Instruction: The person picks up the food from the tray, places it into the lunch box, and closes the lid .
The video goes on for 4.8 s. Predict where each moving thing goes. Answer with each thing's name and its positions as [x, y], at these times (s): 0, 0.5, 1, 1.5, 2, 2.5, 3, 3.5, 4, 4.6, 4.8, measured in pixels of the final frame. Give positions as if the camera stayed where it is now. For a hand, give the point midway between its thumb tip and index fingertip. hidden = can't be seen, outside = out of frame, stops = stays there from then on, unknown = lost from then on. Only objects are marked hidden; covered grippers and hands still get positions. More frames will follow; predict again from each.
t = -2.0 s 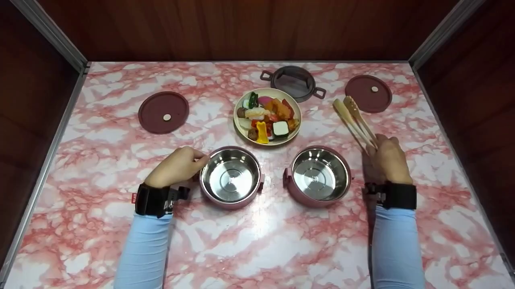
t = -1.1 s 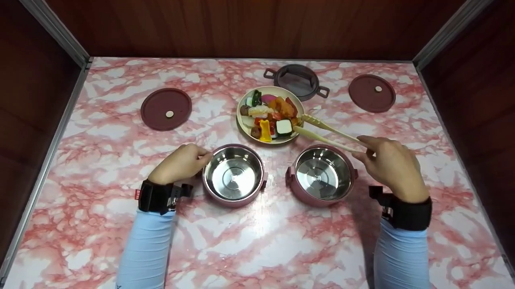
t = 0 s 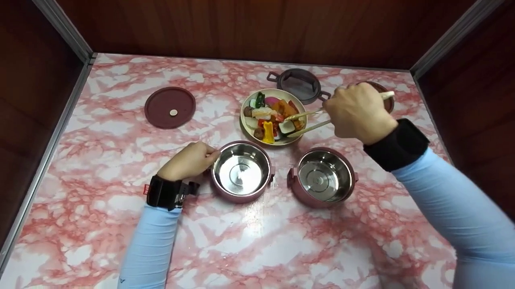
cream food tongs: [320, 119] [310, 129] [315, 124] [317, 120] [320, 119] [327, 108] [290, 145] [272, 156] stops
seaweed-wrapped sushi roll: [286, 127] [286, 127] [287, 123] [286, 116] [286, 113] [283, 100] [246, 143] [233, 160] stops
right hand: [347, 115] [337, 116] [338, 119] [343, 114] [347, 118] [356, 103] [314, 136] [288, 147] [286, 149] [292, 148] [291, 146]

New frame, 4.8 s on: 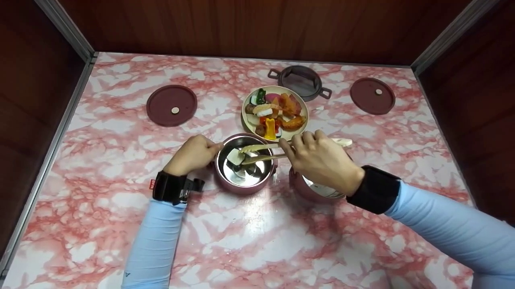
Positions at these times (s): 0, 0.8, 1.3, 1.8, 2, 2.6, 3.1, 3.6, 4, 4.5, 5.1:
cream food tongs: [275, 152] [284, 146] [311, 106] [303, 102] [301, 101] [302, 102] [311, 98] [303, 123] [288, 148] [281, 151] [273, 155]
shrimp nigiri sushi: [265, 109] [265, 109] [265, 109] [265, 109] [265, 109] [266, 108] [269, 99] [251, 120] [245, 145] [250, 146] [251, 148]
right hand: [293, 142] [302, 137] [332, 102] [324, 97] [320, 97] [326, 101] [341, 102] [324, 127] [316, 153] [300, 153] [298, 163]

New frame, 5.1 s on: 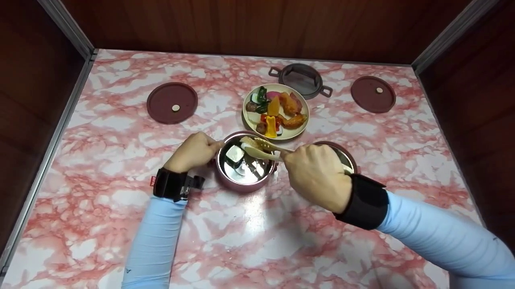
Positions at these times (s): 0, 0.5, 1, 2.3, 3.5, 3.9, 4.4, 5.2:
cream food tongs: [274, 153] [271, 153] [274, 154] [333, 105] [325, 113] [326, 113] [331, 113] [334, 108]
right hand: [300, 161] [298, 163] [304, 163] [352, 115] [344, 119] [346, 119] [350, 118] [358, 112]

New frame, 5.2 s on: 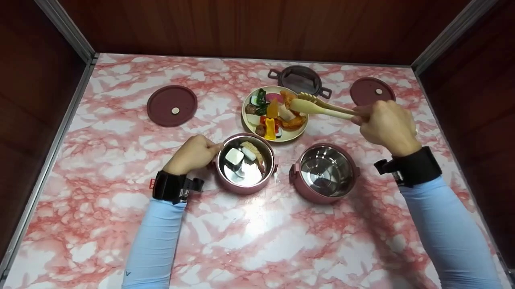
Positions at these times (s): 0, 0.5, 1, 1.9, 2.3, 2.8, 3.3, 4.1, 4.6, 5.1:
cream food tongs: [333, 110] [322, 127] [293, 159] [284, 165] [294, 152] [323, 126] [340, 111] [329, 107] [323, 110] [324, 108]
orange fried chicken piece: [289, 100] [262, 122] [238, 173] [232, 172] stops
right hand: [357, 113] [349, 127] [319, 153] [308, 166] [320, 153] [346, 127] [360, 115] [346, 112] [340, 114] [342, 115]

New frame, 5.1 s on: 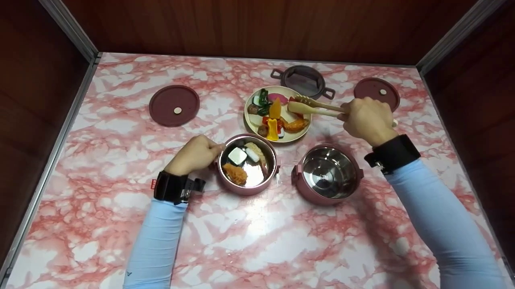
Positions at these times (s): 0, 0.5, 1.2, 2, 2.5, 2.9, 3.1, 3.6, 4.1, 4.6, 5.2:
cream food tongs: [327, 109] [331, 102] [297, 144] [293, 164] [292, 162] [292, 152] [292, 151] [306, 132] [315, 123] [305, 111] [286, 106]
red meat slice: [295, 104] [296, 101] [254, 147] [255, 171] stops
right hand: [345, 116] [352, 110] [323, 145] [315, 169] [315, 167] [320, 160] [320, 159] [331, 141] [340, 132] [325, 117] [305, 112]

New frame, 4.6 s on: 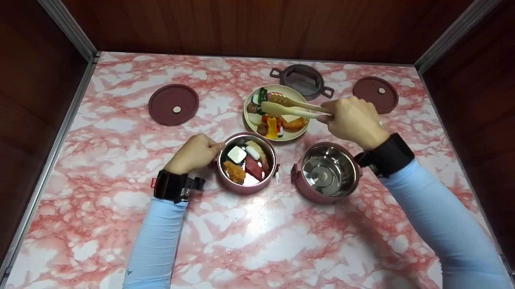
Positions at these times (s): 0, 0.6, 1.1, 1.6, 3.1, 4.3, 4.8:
cream food tongs: [304, 109] [285, 104] [283, 105] [277, 105] [296, 140] [299, 125] [298, 119]
brown meatball: [252, 108] [251, 105] [252, 104] [252, 103] [252, 152] [250, 179] [250, 179]
right hand: [324, 115] [304, 111] [302, 110] [297, 108] [321, 134] [326, 124] [320, 122]

